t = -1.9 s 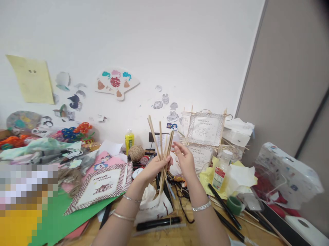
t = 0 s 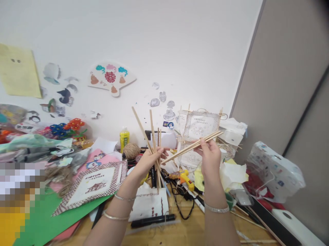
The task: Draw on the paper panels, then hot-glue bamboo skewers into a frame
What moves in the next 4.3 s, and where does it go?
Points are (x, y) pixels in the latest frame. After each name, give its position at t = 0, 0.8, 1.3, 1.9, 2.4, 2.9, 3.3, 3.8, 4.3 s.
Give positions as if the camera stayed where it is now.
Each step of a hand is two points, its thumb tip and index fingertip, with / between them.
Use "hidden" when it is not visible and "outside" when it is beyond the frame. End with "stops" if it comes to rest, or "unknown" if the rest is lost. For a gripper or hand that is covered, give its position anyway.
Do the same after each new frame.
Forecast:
bundle of bamboo skewers: (156, 156) (164, 164) (167, 156) (168, 160) (163, 166) (160, 174) (160, 173) (154, 175) (151, 180)
left hand: (166, 148)/(170, 151) (173, 158)/(172, 142) (173, 152)/(172, 146) (172, 162)/(174, 150) (169, 169)/(169, 154) (168, 172)/(167, 180) (167, 171)/(167, 171) (160, 178)/(162, 177) (158, 180)/(162, 182)
right hand: (200, 138)/(199, 140) (173, 148)/(172, 150) (170, 146)/(169, 147) (166, 151)/(167, 154) (165, 153)/(163, 159) (156, 162)/(156, 155) (158, 158)/(156, 158) (152, 161)/(150, 161) (150, 162)/(147, 163)

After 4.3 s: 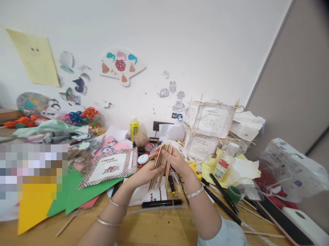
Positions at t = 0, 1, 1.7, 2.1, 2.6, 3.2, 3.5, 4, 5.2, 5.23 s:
bundle of bamboo skewers: (161, 166) (167, 159) (166, 162) (165, 156) (158, 167) (159, 168) (160, 168) (165, 163) (168, 157) (168, 157)
left hand: (167, 167)/(171, 170) (170, 178)/(175, 175) (170, 173)/(173, 177) (167, 174)/(169, 179) (162, 178)/(166, 177) (164, 181)/(167, 185) (161, 178)/(167, 179) (165, 184)/(166, 183) (164, 180)/(163, 182) (164, 180)/(163, 183)
right hand: (161, 150)/(157, 150) (168, 142)/(163, 145) (163, 150)/(160, 149) (166, 145)/(161, 147) (153, 162)/(150, 159) (157, 154)/(154, 154) (160, 150)/(157, 150) (166, 143)/(164, 145) (166, 148)/(163, 149) (166, 148)/(163, 149)

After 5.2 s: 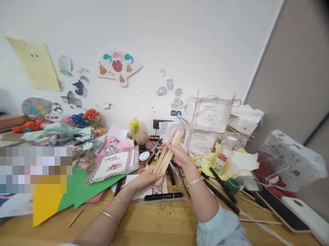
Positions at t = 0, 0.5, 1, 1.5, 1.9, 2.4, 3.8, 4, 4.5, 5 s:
bundle of bamboo skewers: (167, 154) (170, 157) (163, 164) (161, 162) (157, 159) (159, 161) (159, 164) (158, 165) (160, 162) (163, 160)
left hand: (164, 175)/(164, 178) (166, 178)/(165, 182) (168, 177)/(170, 180) (165, 173)/(169, 176) (163, 171)/(168, 172) (165, 176)/(170, 179) (165, 177)/(171, 175) (165, 178)/(169, 178) (165, 176)/(168, 176) (166, 179)/(168, 180)
right hand: (165, 144)/(162, 146) (174, 136)/(172, 138) (161, 139)/(159, 143) (156, 154)/(154, 151) (153, 158)/(150, 158) (155, 159)/(148, 159) (161, 149)/(152, 148) (157, 155)/(148, 152) (158, 151)/(152, 152) (160, 148)/(158, 148)

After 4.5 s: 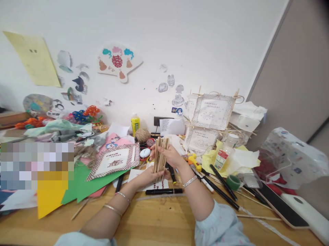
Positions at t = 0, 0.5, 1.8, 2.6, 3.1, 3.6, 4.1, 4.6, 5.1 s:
bundle of bamboo skewers: (160, 158) (163, 156) (170, 155) stops
left hand: (165, 172)/(168, 172) (166, 175)/(169, 176) (163, 166)/(171, 171) (166, 170)/(167, 174) (167, 172)/(166, 176) (167, 172)/(167, 178) (166, 174)/(168, 182) (166, 173)/(167, 179) (164, 166)/(168, 172)
right hand: (158, 148)/(152, 148) (160, 144)/(158, 145) (174, 134)/(172, 135) (173, 134)/(171, 135) (172, 135)/(170, 135) (173, 135)/(169, 135) (168, 139)/(169, 136) (171, 138)/(171, 136) (172, 137)/(173, 135)

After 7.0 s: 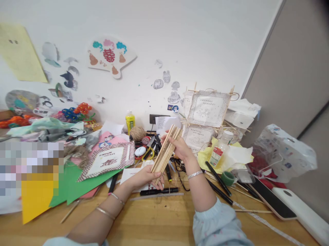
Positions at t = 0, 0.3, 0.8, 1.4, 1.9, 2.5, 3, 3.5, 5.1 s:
bundle of bamboo skewers: (166, 150) (167, 154) (165, 153) (164, 154) (164, 155) (163, 155) (162, 155) (163, 152) (146, 147)
left hand: (163, 175)/(165, 176) (164, 175)/(165, 179) (163, 175)/(164, 177) (162, 171)/(165, 174) (160, 167)/(165, 176) (157, 164)/(164, 173) (160, 168)/(163, 176) (161, 171)/(161, 178) (153, 157)/(150, 164)
right hand: (169, 138)/(167, 132) (170, 134)/(169, 130) (170, 132)/(169, 132) (172, 133)/(170, 130) (169, 135)/(169, 132) (169, 134)/(171, 132) (170, 134)/(170, 133) (170, 135)/(171, 133) (163, 148)/(164, 147)

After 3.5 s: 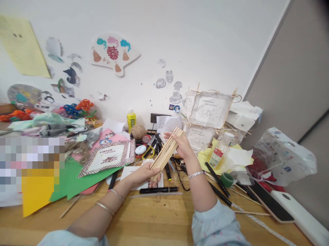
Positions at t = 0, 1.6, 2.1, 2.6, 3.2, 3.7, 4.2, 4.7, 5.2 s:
bundle of bamboo skewers: (167, 150) (149, 145) (153, 154) stops
yellow hot glue gun: hidden hidden (186, 156) (187, 153) (189, 148) (186, 146) (179, 149) (184, 155) (175, 160)
single bamboo skewer: hidden (143, 145) (137, 141) (148, 141) (153, 148) (165, 146) (181, 174) (194, 170) (190, 178)
single bamboo skewer: hidden hidden hidden hidden hidden (150, 145) (163, 179) (155, 171) (156, 187)
left hand: (161, 170)/(161, 177) (153, 155)/(149, 163) (141, 154)/(142, 159) (145, 153)/(147, 158) (141, 162)/(143, 164) (159, 159)/(151, 163) (169, 170)/(167, 176) (160, 167)/(163, 166) (165, 176)/(169, 169)
right hand: (172, 134)/(172, 133) (164, 147)/(164, 146) (188, 157)/(194, 157) unknown

